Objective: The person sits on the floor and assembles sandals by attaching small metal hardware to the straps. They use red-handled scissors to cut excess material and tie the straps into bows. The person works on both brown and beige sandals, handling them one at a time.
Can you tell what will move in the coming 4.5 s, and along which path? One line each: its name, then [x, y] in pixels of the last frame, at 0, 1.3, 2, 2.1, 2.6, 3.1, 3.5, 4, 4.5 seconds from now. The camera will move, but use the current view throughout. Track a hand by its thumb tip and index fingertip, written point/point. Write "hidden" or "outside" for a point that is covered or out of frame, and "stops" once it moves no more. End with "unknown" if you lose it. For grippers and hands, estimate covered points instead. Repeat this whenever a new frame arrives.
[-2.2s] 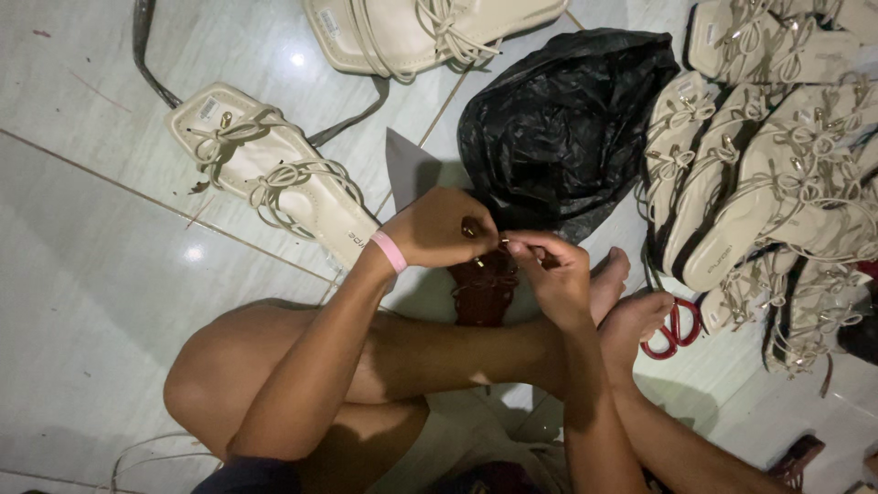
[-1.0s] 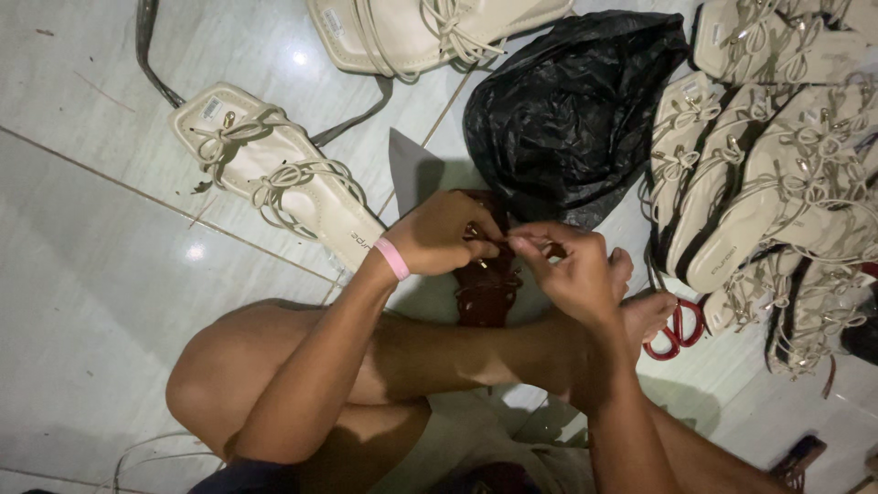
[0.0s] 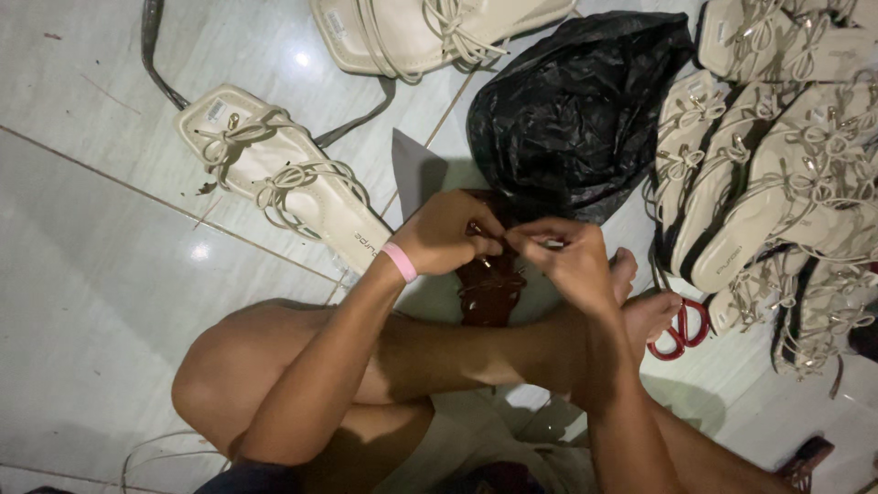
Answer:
brown strappy sandal: [490, 263] [529, 298] outside [852, 492] [810, 477] hidden hidden hidden hidden
beige sandal with bows: [283, 178] [283, 178] [283, 178] [283, 178] [283, 178] [283, 178] [283, 178] [438, 241] [482, 253]
left hand: [496, 249]/[498, 237] [385, 337]/[381, 311] [757, 390]/[735, 365] [763, 377]/[737, 368] [732, 346]/[708, 334] [614, 362]/[593, 302] [315, 370]/[241, 306] [262, 314]/[191, 302] [276, 315]/[200, 308]
right hand: [517, 241]/[516, 233] [583, 307]/[585, 288] outside outside outside outside [479, 346]/[472, 273] [491, 335]/[496, 285] [516, 365]/[523, 314]

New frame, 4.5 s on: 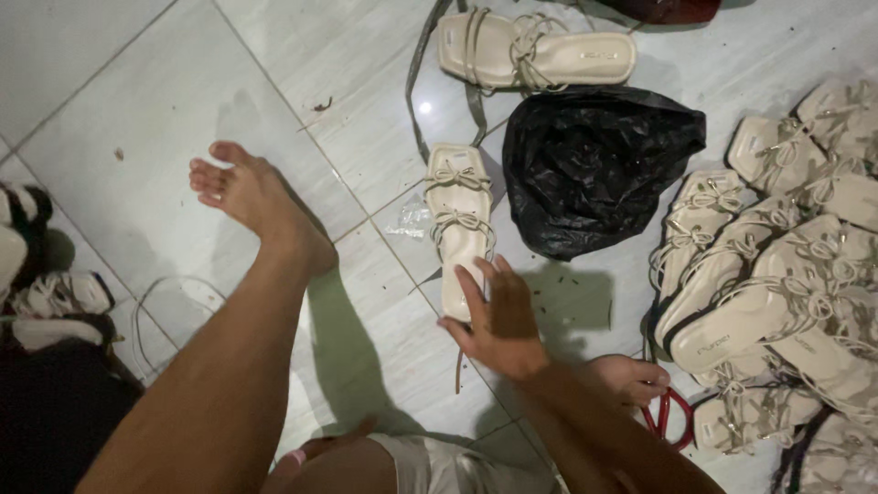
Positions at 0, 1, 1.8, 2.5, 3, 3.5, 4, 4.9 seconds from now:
beige sandal with bows: [461, 231] [473, 259] [456, 261] stops
black plastic bag: [597, 167] [597, 167] [597, 167] [598, 165] [580, 169] [615, 157] [635, 158] [618, 172]
left hand: [277, 164]/[235, 141] [288, 163]/[239, 141] [438, 331]/[420, 274] [384, 291]/[384, 279] [384, 302]/[383, 291] [384, 305]/[385, 295] [388, 305]/[386, 295] [390, 299]/[387, 295]
right hand: [441, 322]/[460, 266] [462, 352]/[474, 298] [552, 315]/[566, 294] [568, 210]/[611, 139] [608, 194]/[605, 168] [612, 162]/[620, 122] [620, 146]/[645, 114] [669, 175]/[661, 144]

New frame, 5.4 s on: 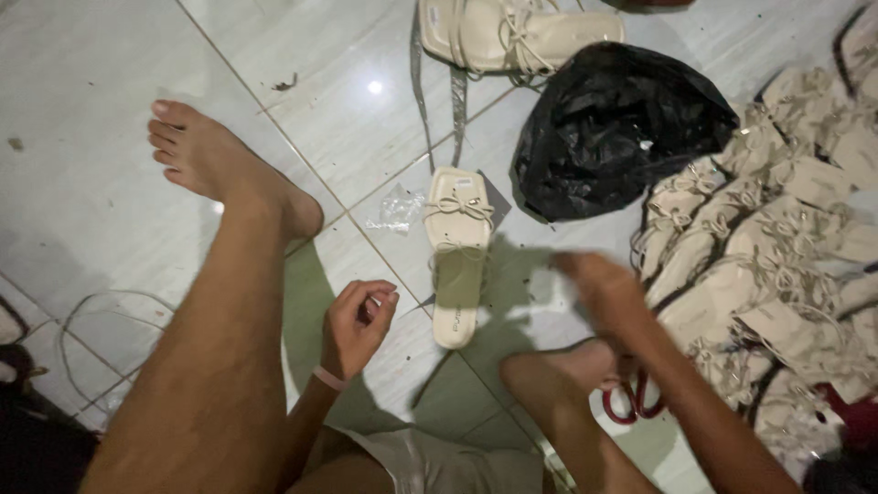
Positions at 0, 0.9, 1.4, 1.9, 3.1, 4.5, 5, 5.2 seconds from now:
left hand: [394, 298]/[393, 290] [426, 312]/[422, 293] [433, 326]/[434, 304] [416, 315]/[413, 298] [387, 318]/[387, 306] [443, 251]/[446, 245] [397, 283]/[405, 275] [388, 262]/[400, 262]
right hand: [578, 276]/[561, 256] [564, 301]/[560, 276] [448, 306]/[451, 282] [549, 295]/[540, 288] [538, 307]/[541, 298] [501, 244]/[506, 246] [601, 329]/[598, 318] [639, 401]/[643, 393]

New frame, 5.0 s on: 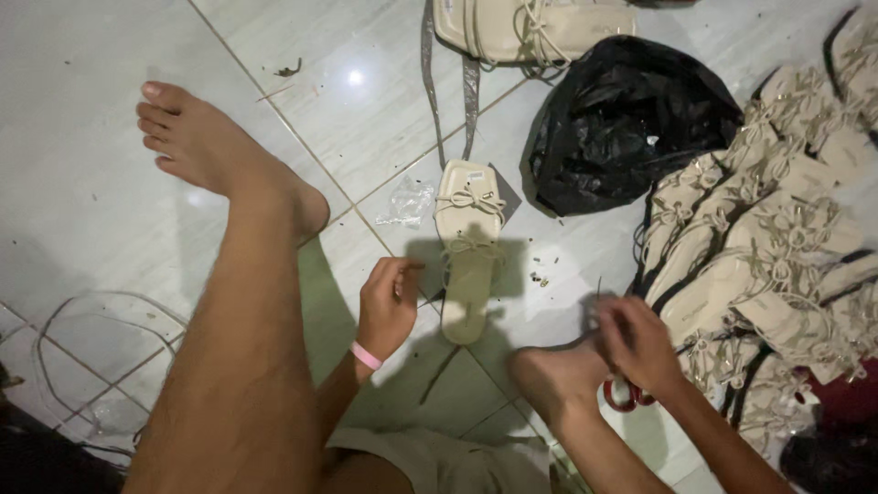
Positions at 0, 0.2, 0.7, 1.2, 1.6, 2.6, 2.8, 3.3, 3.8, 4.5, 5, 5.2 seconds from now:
beige sandal with bows: [469, 250] [469, 250] [477, 254] [481, 252] [482, 249] [475, 253] [476, 253] [478, 256] [481, 258] stops
red-handled scissors: [626, 380] [634, 364] [636, 356] [676, 404] [594, 320] [541, 277] [546, 279] [567, 297] [532, 307] [538, 313] [535, 317] [532, 318]
left hand: [410, 275]/[417, 267] [400, 254]/[412, 254] [488, 252]/[475, 239] [500, 268]/[491, 255] [491, 262]/[484, 249] [490, 267]/[488, 255] [493, 267]/[491, 256] [498, 265]/[485, 251] [495, 268]/[492, 262] [495, 276]/[492, 267] stops
right hand: [607, 318]/[604, 307] [638, 386]/[640, 378] [620, 385]/[640, 370] [661, 406]/[669, 396] [587, 346]/[610, 310] [539, 318]/[595, 289] [543, 321]/[599, 295] [567, 310]/[571, 320] [529, 335]/[550, 328] [534, 346]/[560, 327] [543, 342]/[557, 330] [549, 343]/[550, 335]

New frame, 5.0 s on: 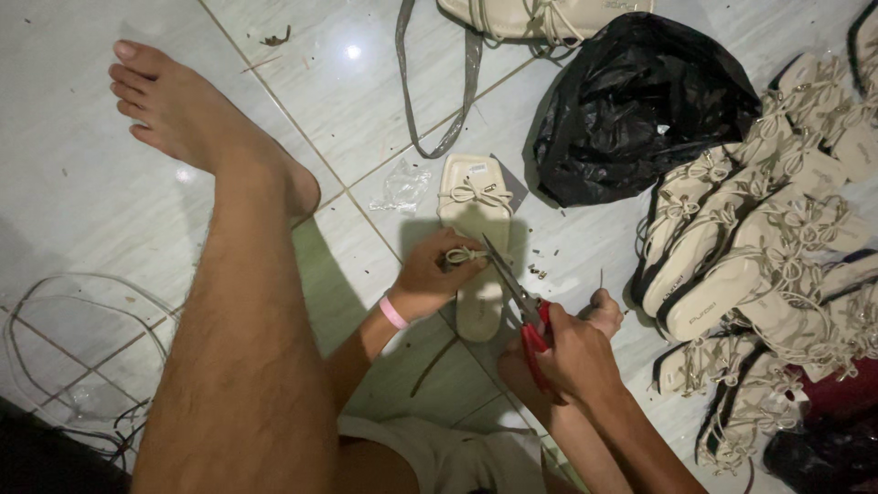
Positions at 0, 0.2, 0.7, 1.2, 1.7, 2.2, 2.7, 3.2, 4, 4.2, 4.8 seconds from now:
red-handled scissors: [528, 306] [524, 306] [525, 307] [529, 301] [554, 285] [563, 249] [542, 260] [541, 251] [628, 289] [622, 301] [630, 302]
left hand: [482, 265]/[483, 252] [484, 267]/[484, 255] [486, 263]/[483, 257] [485, 262]/[482, 257] [475, 234]/[463, 208] [490, 206]/[481, 197] [480, 213]/[482, 203] [474, 201]/[473, 187] [242, 53]/[212, 33] [343, 168]/[337, 141] [402, 292]/[408, 279]
right hand: [535, 330]/[549, 319] [541, 331]/[543, 324] [537, 333]/[533, 347] [544, 327]/[538, 334] [553, 320]/[558, 315] [550, 279]/[578, 264] [526, 292]/[584, 275] [540, 290]/[593, 270] [614, 301]/[632, 317] [613, 327]/[635, 332] [548, 292]/[544, 275]

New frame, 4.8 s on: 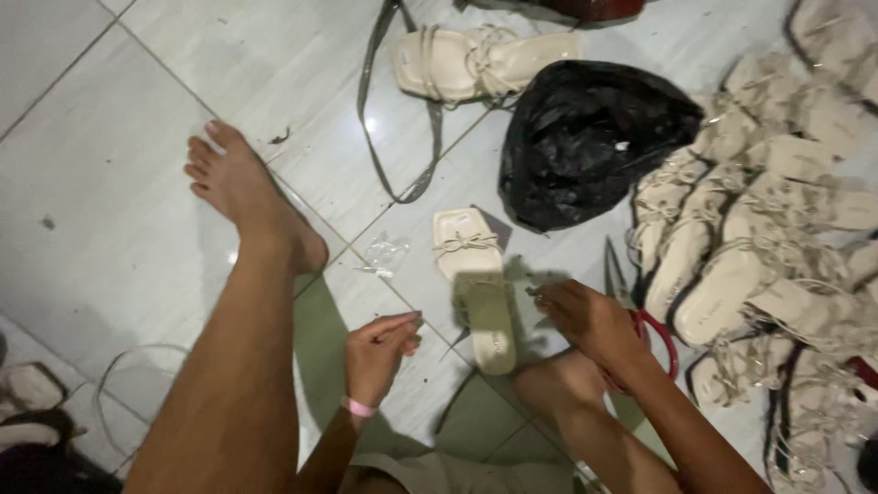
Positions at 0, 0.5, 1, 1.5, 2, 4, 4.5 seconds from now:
left hand: [410, 327]/[415, 315] [434, 295]/[437, 281] [446, 280]/[448, 268] [430, 290]/[426, 277] [432, 296]/[429, 283] unknown
right hand: [546, 309]/[540, 293] [552, 295]/[547, 285] [555, 289]/[558, 278] [555, 278]/[564, 264] [546, 282]/[544, 268] [500, 259]/[500, 265] [488, 265]/[484, 269]

